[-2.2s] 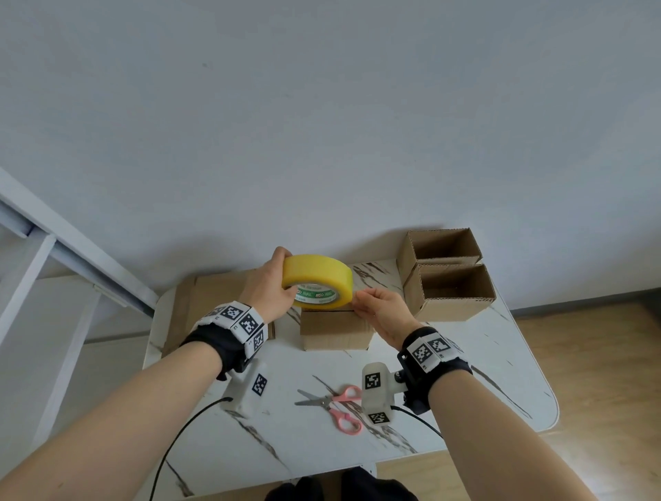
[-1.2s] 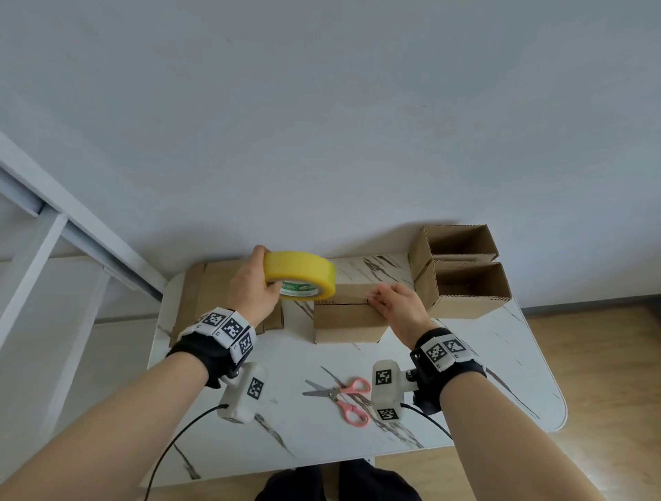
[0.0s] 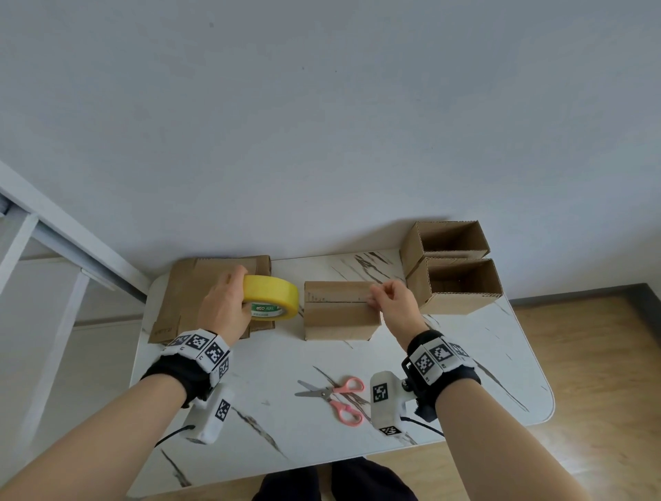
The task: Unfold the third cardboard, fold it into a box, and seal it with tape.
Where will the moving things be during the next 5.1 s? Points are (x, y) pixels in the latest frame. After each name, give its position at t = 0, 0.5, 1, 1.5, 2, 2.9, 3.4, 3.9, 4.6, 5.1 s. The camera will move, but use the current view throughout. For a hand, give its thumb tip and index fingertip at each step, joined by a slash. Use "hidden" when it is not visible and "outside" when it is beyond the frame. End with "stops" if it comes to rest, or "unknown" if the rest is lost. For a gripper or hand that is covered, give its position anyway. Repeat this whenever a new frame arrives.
yellow tape roll: (270, 297) (274, 296) (274, 296) (276, 298) (282, 301) (298, 316) (292, 325) (289, 328) (281, 337) (272, 340)
small brown cardboard box: (341, 310) (341, 310) (341, 310) (341, 310) (342, 308) (361, 296) (362, 297) (355, 303) stops
left hand: (245, 305)/(244, 279) (248, 303)/(256, 273) (247, 305)/(255, 276) (250, 307)/(257, 279) (256, 310)/(261, 282) (290, 321)/(282, 303) (306, 325)/(295, 309) (299, 334)/(303, 304) (295, 336)/(294, 312) (287, 339)/(292, 313)
right hand: (374, 284)/(375, 290) (388, 287)/(386, 289) (383, 289)/(385, 290) (381, 299)/(380, 306) (381, 295)/(376, 295) (323, 323)/(319, 286) (331, 321)/(320, 291) (340, 353)/(334, 334) (346, 399)/(347, 379) (337, 403)/(348, 396)

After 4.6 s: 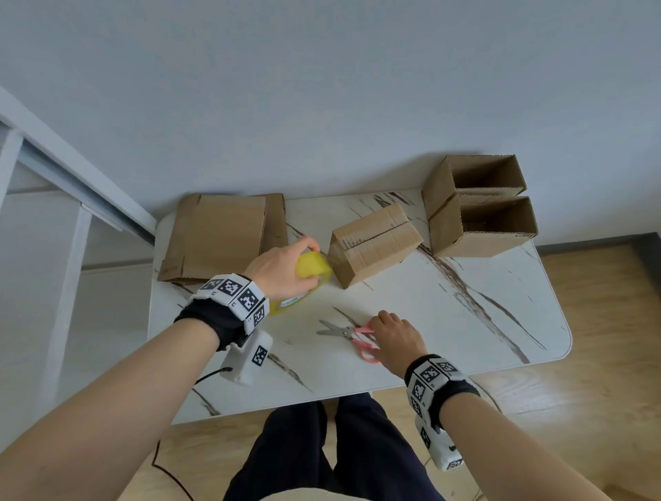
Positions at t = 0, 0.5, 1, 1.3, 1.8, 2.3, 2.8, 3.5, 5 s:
yellow tape roll: (304, 277) (295, 279) (294, 281) (293, 279) (296, 280) (298, 276) (317, 268) (336, 272) (332, 291)
pink-handled scissors: (353, 336) (362, 327) (346, 298) (344, 291) (348, 291) (350, 292) (357, 292) (381, 288) (384, 297)
left hand: (319, 276)/(317, 252) (311, 279)/(314, 253) (311, 280)/(317, 254) (311, 283)/(316, 255) (325, 273)/(318, 257) (319, 269)/(319, 258) (328, 269)/(327, 255) (342, 279)/(344, 264) (340, 289)/(345, 276)
right hand: (368, 338)/(368, 320) (363, 341)/(373, 335) (346, 304)/(345, 317) (341, 294)/(345, 311) (349, 298)/(353, 314) (346, 294)/(359, 316) (360, 300)/(369, 314) (381, 293)/(396, 311) (384, 304)/(401, 319)

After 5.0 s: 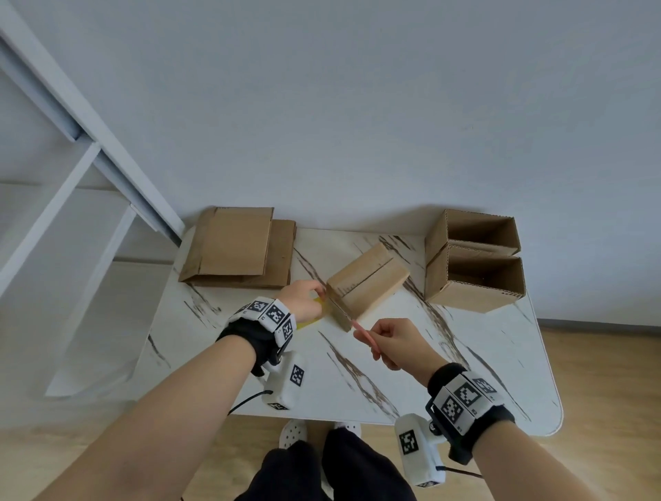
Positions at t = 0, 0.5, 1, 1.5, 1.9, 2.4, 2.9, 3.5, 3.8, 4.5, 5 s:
yellow tape roll: (313, 312) (301, 317) (293, 320) (305, 305) (312, 305) (308, 316) (302, 318) (285, 315) (281, 324) (283, 326) (292, 331)
pink-handled scissors: (354, 323) (353, 316) (354, 321) (354, 327) (357, 331) (358, 324) (362, 320) (373, 325) (371, 348) (360, 360) (358, 362)
left hand: (321, 312)/(328, 300) (326, 310)/(327, 301) (318, 312)/(320, 303) (312, 309)/(319, 301) (315, 309)/(328, 301) (328, 313)/(330, 305) (331, 309)/(327, 306) (315, 333)/(326, 326) (300, 351)/(322, 333) (278, 363)/(305, 354) (369, 325)/(349, 269)
right hand: (353, 330)/(367, 348) (345, 315)/(352, 347) (346, 327)/(355, 347) (351, 338)/(357, 352) (349, 335)/(361, 353) (350, 325)/(362, 352) (358, 332)/(361, 345) (361, 323)/(372, 345) (364, 345)/(379, 366) (370, 362)/(374, 362) (367, 360)/(369, 362)

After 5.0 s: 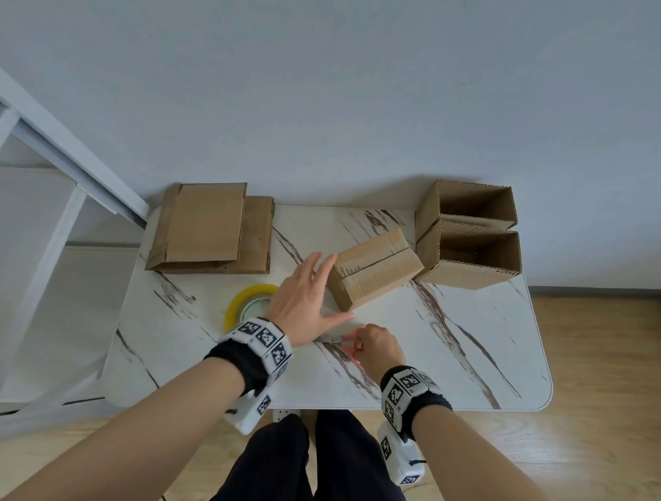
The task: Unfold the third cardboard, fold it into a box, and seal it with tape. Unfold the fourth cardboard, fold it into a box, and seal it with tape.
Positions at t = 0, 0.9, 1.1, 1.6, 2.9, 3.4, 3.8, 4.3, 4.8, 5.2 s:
small brown cardboard box: (375, 269) (342, 266) (345, 266) (345, 265) (352, 281) (420, 322) (477, 319) (479, 302) stops
left hand: (354, 313)/(332, 252) (313, 271)/(310, 228) (321, 263)/(311, 231) (334, 266)/(328, 227) (315, 237)/(324, 255) (388, 270)/(389, 285) (436, 296)/(430, 289) (433, 279)/(428, 265) (348, 240)/(350, 230) (219, 221)/(229, 215)
right hand: (355, 345)/(356, 347) (382, 263)/(392, 250) (373, 260)/(390, 248) (361, 266)/(367, 229) (415, 277)/(393, 281) (481, 320)/(461, 317) (522, 321)/(503, 313) (542, 290)/(529, 284) (459, 224)/(451, 230) (330, 213)/(331, 223)

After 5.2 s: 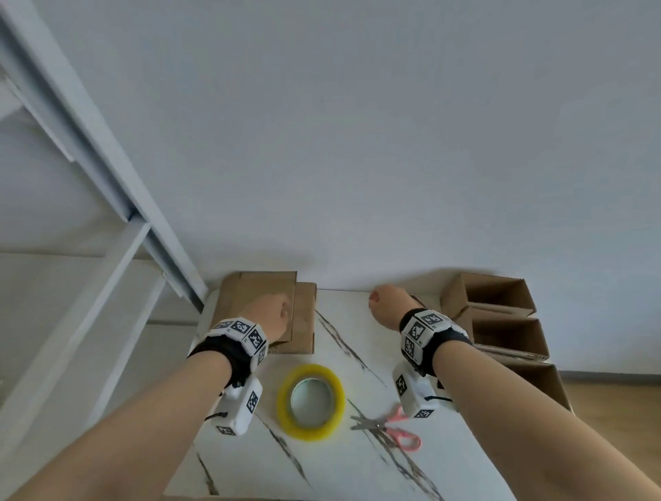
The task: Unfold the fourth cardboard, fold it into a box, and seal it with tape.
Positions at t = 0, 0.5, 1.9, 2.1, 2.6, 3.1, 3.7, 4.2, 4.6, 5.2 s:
small brown cardboard box: (258, 297) (259, 307) (375, 317) (382, 319) (379, 315) (370, 317) (370, 321) stops
left hand: (283, 307)/(288, 301) (228, 318)/(216, 305) (346, 326)/(337, 311) (348, 332)/(345, 314) (344, 293)/(357, 299) (344, 297)/(343, 288) (350, 313)/(348, 294) (340, 309)/(355, 304) (354, 324)/(354, 303) (345, 326)/(338, 303)
right hand: (377, 300)/(376, 308) (291, 306)/(306, 298) (417, 329)/(418, 318) (421, 335)/(418, 324) (420, 317)/(407, 323) (407, 312)/(401, 311) (386, 325)/(392, 309) (400, 324)/(390, 308) (397, 314)/(386, 303) (369, 338)/(364, 309)

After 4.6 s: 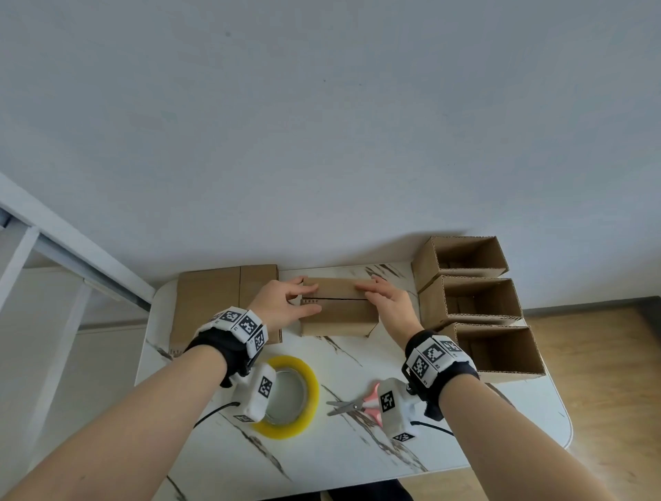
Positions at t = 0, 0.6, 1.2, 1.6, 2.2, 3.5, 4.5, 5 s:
yellow tape roll: (282, 396) (282, 396) (282, 396) (281, 390) (262, 340) (324, 280) (310, 270) (301, 278)
left hand: (320, 311)/(318, 286) (310, 315)/(300, 288) (301, 449)/(289, 417) (293, 424)/(285, 411) (285, 336)/(298, 320) (341, 298)/(339, 254) (285, 273)/(281, 253) (279, 281)/(270, 256)
right hand: (366, 293)/(354, 282) (338, 324)/(330, 292) (347, 327)/(334, 293) (361, 329)/(334, 294) (358, 327)/(330, 292) (354, 296)/(352, 296) (376, 282)/(378, 289) (374, 284)/(382, 293)

